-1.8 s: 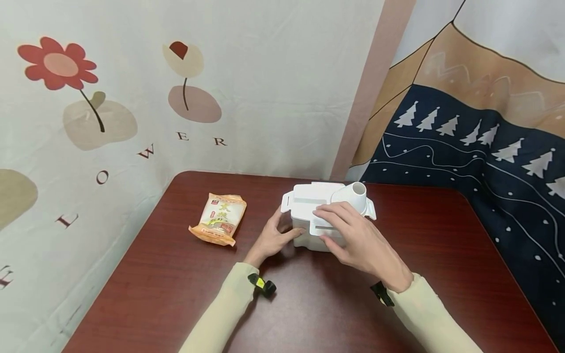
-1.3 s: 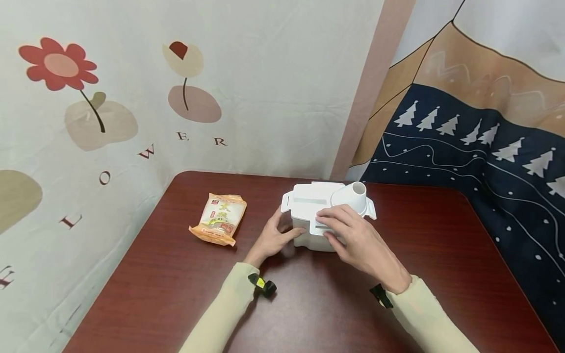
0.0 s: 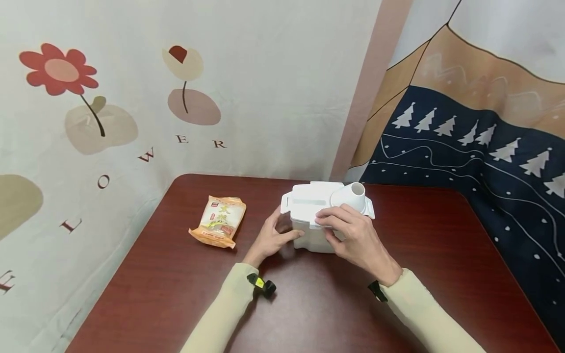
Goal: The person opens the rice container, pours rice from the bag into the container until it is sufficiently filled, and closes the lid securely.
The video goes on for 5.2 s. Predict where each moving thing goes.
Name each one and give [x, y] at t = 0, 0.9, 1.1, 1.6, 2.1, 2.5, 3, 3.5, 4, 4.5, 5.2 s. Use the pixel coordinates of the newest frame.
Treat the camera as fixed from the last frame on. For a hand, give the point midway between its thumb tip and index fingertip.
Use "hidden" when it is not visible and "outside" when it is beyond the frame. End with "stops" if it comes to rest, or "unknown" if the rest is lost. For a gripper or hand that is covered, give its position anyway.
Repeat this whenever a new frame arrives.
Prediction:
right hand: [313, 227] [317, 231] [318, 231] [340, 206] [350, 192] [349, 198] [347, 205] [344, 207] [343, 210] [337, 216] [335, 219]

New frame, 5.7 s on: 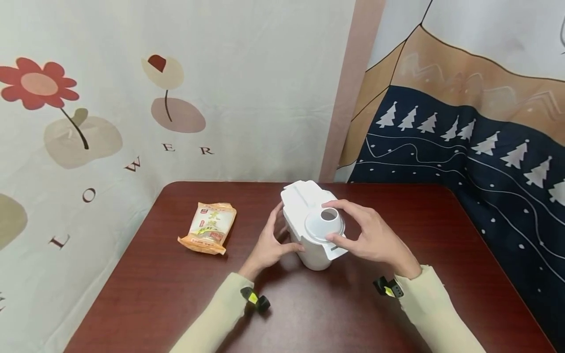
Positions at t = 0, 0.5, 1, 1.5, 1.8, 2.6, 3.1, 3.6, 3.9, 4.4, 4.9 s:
left hand: [286, 223] [286, 220] [289, 230] stops
right hand: [317, 224] [312, 226] [316, 224] [313, 225] [310, 226] [309, 233] [309, 231] [309, 231] [310, 229] [318, 211] [316, 223]

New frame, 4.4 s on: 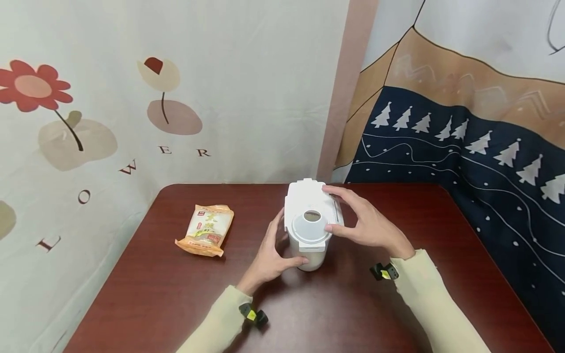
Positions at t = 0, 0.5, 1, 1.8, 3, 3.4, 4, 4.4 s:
right hand: [316, 211] [314, 223] [307, 227] [303, 222] [294, 229] [314, 209] stops

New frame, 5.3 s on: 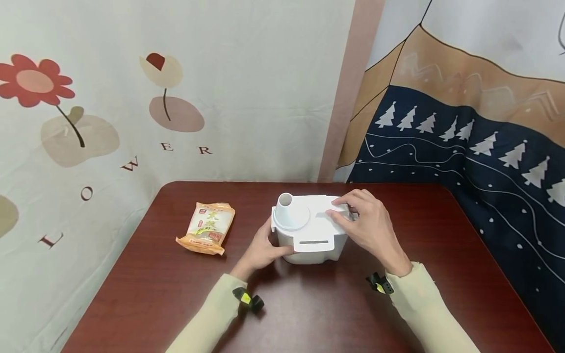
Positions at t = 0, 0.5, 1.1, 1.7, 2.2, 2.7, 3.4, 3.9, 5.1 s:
right hand: [324, 210] [322, 210] [310, 225] [301, 238] [301, 238] [301, 237] [303, 238] [316, 223] [328, 218]

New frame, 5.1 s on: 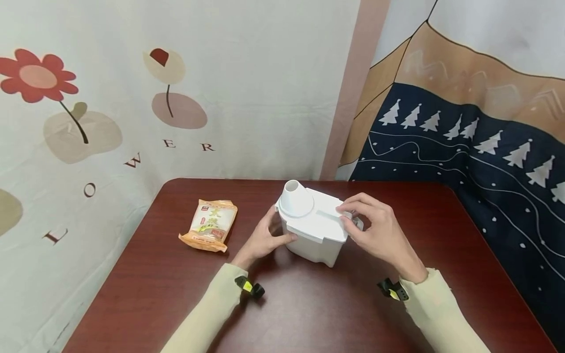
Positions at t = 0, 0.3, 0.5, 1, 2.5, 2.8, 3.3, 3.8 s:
right hand: [332, 216] [336, 217] [337, 218] [332, 226] [312, 241] stops

